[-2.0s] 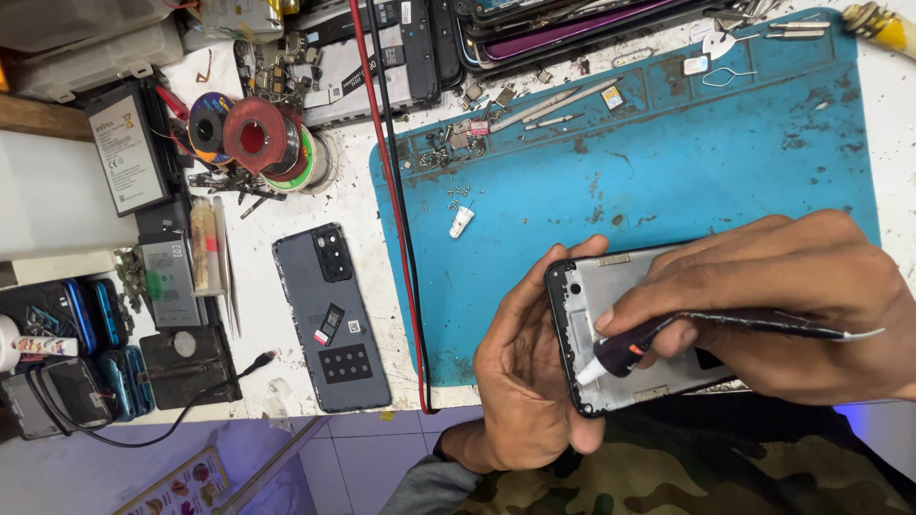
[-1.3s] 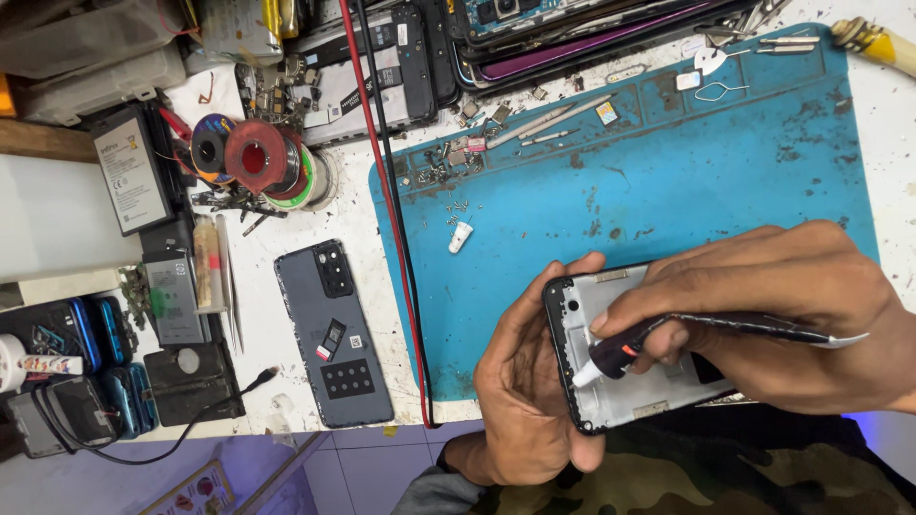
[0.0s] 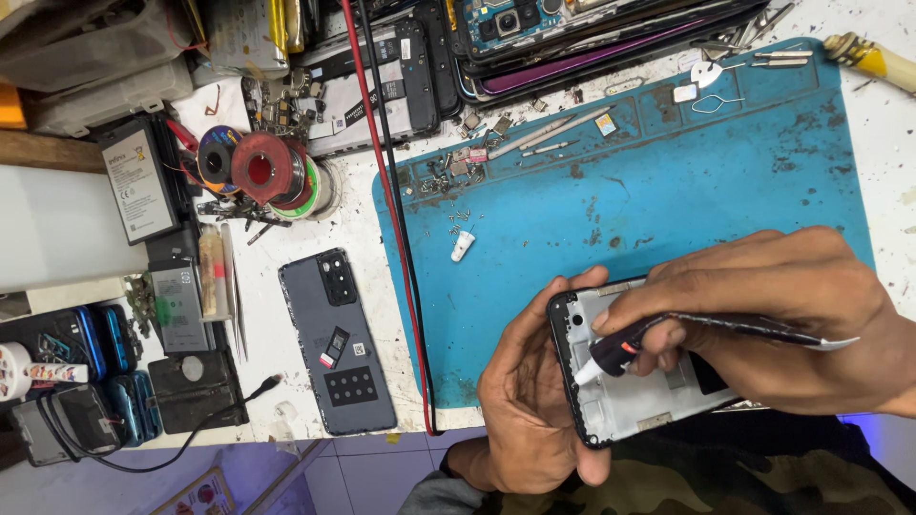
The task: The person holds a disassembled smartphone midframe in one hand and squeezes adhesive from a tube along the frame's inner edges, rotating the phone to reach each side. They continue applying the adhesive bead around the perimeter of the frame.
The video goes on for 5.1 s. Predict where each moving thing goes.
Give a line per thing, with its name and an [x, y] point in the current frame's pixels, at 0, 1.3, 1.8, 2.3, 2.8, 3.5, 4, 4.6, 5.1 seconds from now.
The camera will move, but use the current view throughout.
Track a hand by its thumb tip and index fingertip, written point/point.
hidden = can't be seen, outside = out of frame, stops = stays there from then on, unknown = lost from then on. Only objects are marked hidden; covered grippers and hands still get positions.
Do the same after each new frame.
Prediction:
black and silver smartphone midframe: [676, 352] [663, 347] [660, 348] [660, 350] [659, 352] [659, 353] [659, 358] stops
black adhesive tube with white nozzle: [708, 323] [700, 307] [696, 305] [694, 302] [695, 298] [694, 292] stops
left hand: [616, 463]/[562, 278] [597, 452]/[560, 282] [594, 438]/[557, 283] [605, 401]/[559, 290] [616, 398]/[562, 293] [616, 421]/[560, 289] [610, 428]/[561, 301] [612, 409]/[562, 304] [613, 436]/[561, 304]
right hand: [675, 340]/[619, 313] [691, 318]/[617, 300] [687, 317]/[615, 292] [681, 314]/[609, 292] [677, 311]/[609, 290] [660, 306]/[605, 281] [658, 297]/[612, 278] [657, 297]/[607, 280] [648, 291]/[609, 269]

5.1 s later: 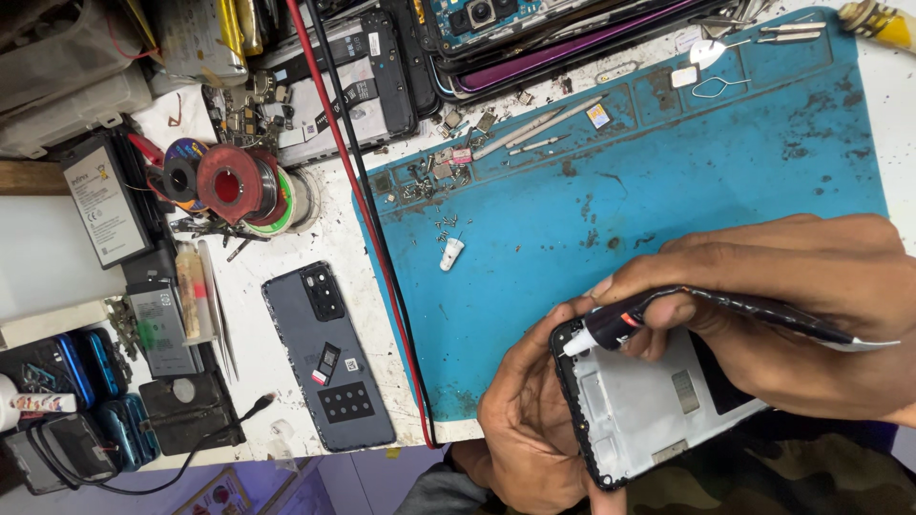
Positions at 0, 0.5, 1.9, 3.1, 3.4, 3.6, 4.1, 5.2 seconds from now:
black adhesive tube with white nozzle: [713, 298] [715, 295] [721, 305] [727, 311] [730, 313] [735, 309] [733, 307] [730, 323]
left hand: [632, 464]/[566, 312] [634, 421]/[562, 308] [639, 447]/[565, 316] [638, 476]/[565, 316] [641, 479]/[565, 314] [645, 469]/[566, 313] [642, 469]/[564, 312] [635, 490]/[565, 313]
right hand: [663, 302]/[620, 281] [668, 300]/[629, 280] [673, 309]/[633, 276] [674, 312]/[639, 279] [671, 309]/[643, 277] [675, 302]/[646, 269] [678, 303]/[646, 269] [677, 322]/[649, 285]

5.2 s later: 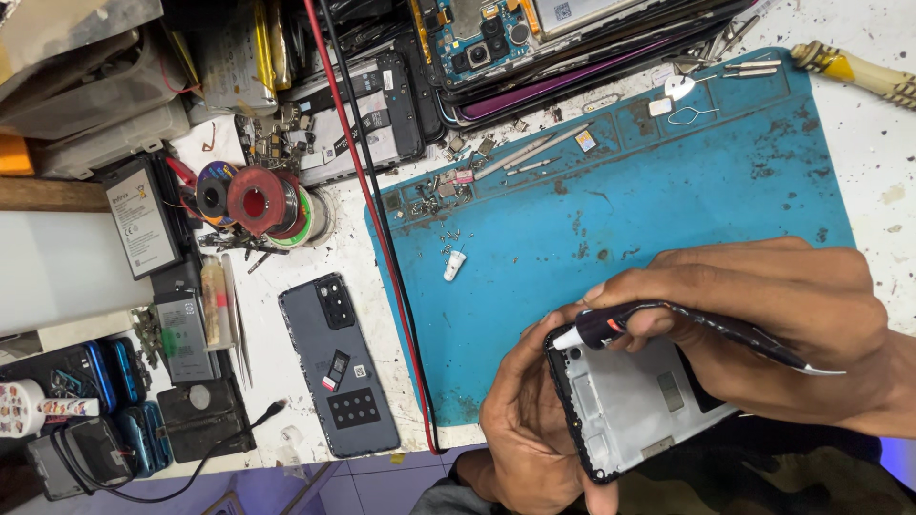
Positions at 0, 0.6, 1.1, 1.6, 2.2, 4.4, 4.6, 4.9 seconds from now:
black and silver smartphone midframe: [661, 376] [661, 376] [664, 378] [731, 439] [705, 422] [640, 417] [641, 420] [683, 424]
black adhesive tube with white nozzle: [693, 315] [696, 330] [754, 293] outside outside hidden hidden outside
left hand: [615, 474]/[556, 316] [614, 483]/[554, 314] [621, 480]/[553, 312] outside/[578, 377] outside/[575, 451] outside/[514, 472] outside/[536, 466] outside/[558, 451]
right hand: [650, 317]/[620, 281] [662, 337]/[619, 297] [719, 289]/[670, 260] outside outside unknown

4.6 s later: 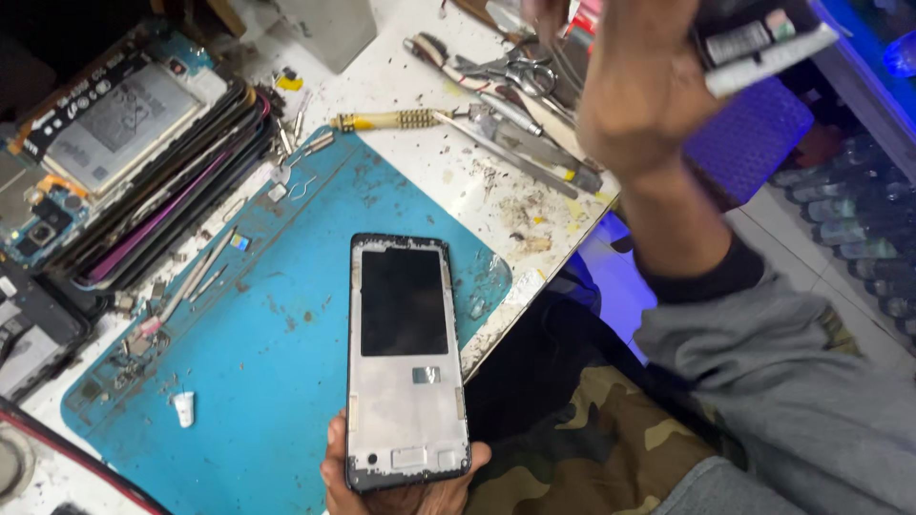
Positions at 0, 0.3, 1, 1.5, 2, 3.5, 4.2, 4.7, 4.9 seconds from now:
black and silver smartphone midframe: [406, 358] [419, 336] [425, 318] stops
black adhesive tube with white nozzle: hidden [607, 144] [454, 368] [473, 368] [459, 370] [455, 364] [453, 357] stops
left hand: [482, 435]/[335, 447] [497, 434]/[344, 421] [515, 417]/[364, 421] [517, 411]/[361, 425] [519, 413]/[361, 415] [519, 411]/[363, 425] stops

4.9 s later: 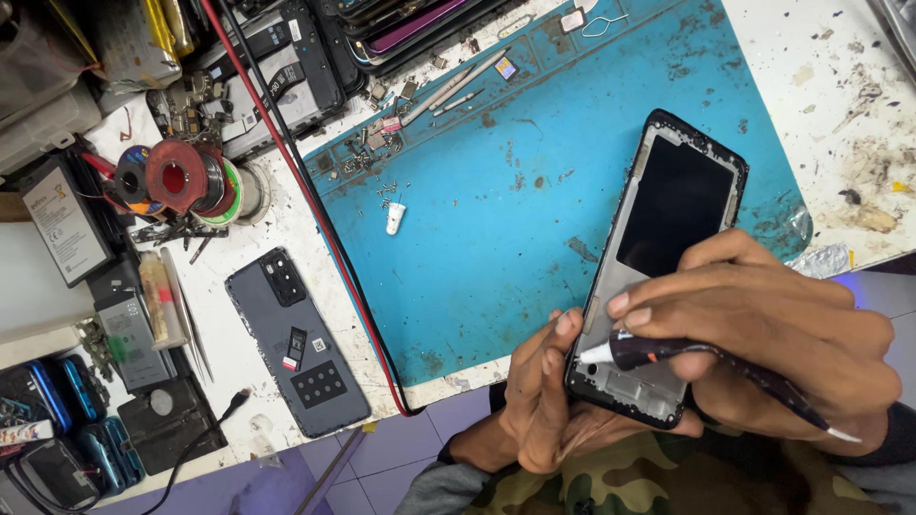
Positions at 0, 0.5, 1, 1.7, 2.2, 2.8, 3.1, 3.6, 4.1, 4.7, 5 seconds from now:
black adhesive tube with white nozzle: [713, 352] [713, 358] [716, 344] [719, 328] [717, 323] [725, 300] [726, 300] [728, 291] [731, 288] [740, 279] [739, 281]
left hand: [701, 422]/[552, 354] [700, 421]/[552, 354] [698, 421]/[552, 358] [698, 422]/[547, 353] [697, 414]/[544, 345] [707, 414]/[534, 349] [699, 413]/[534, 353] [707, 408]/[540, 352] [704, 413]/[537, 353] [704, 411]/[539, 360] [701, 415]/[530, 360]
right hand: [661, 362]/[651, 318] [664, 367]/[650, 316] [659, 349]/[646, 304] [662, 331]/[649, 293] [662, 324]/[648, 288] [666, 299]/[656, 271] [673, 293]/[659, 269] [676, 285]/[662, 259] [677, 282]/[661, 258] [681, 278]/[666, 248] [687, 277]/[672, 249]

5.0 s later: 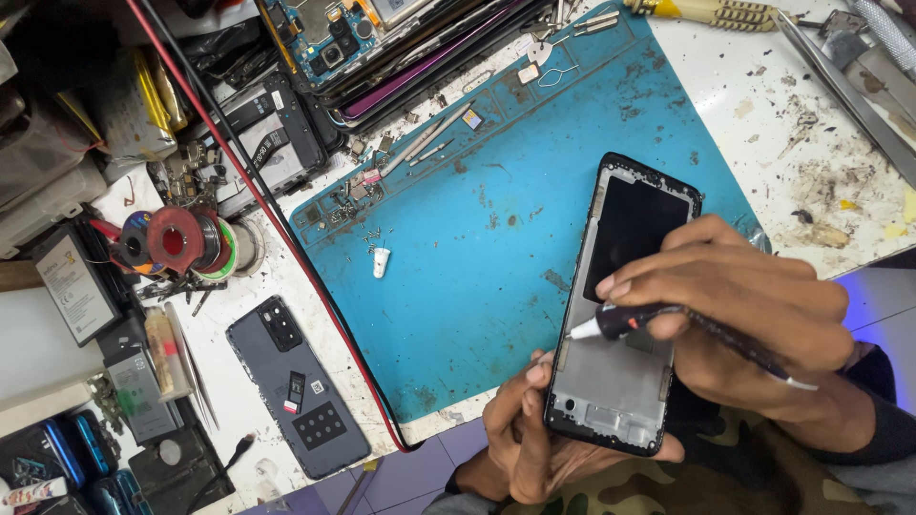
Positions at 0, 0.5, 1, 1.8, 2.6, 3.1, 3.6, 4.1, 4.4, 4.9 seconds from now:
black and silver smartphone midframe: [625, 302] [627, 301] [625, 302] [624, 302] [614, 295] [645, 281] [655, 328] [634, 317] [619, 301] [621, 302]
black adhesive tube with white nozzle: [690, 315] [692, 311] [692, 303] [693, 283] [742, 236] [796, 228] [883, 218] [732, 271] [715, 281] [711, 313]
left hand: [687, 437]/[517, 394] [695, 447]/[523, 398] [691, 451]/[524, 398] [691, 454]/[523, 401] [673, 456]/[491, 358] [716, 400]/[520, 323] [743, 417]/[608, 312] [749, 410]/[531, 345] [722, 386]/[515, 324] [577, 352]/[527, 321]
right hand: [641, 315]/[631, 286] [639, 314]/[629, 287] [638, 301]/[634, 278] [643, 273]/[641, 264] [693, 212]/[681, 205] [743, 214]/[731, 201] [813, 226]/[788, 193] [679, 303]/[662, 256] [684, 306]/[649, 261] [674, 324]/[640, 293]

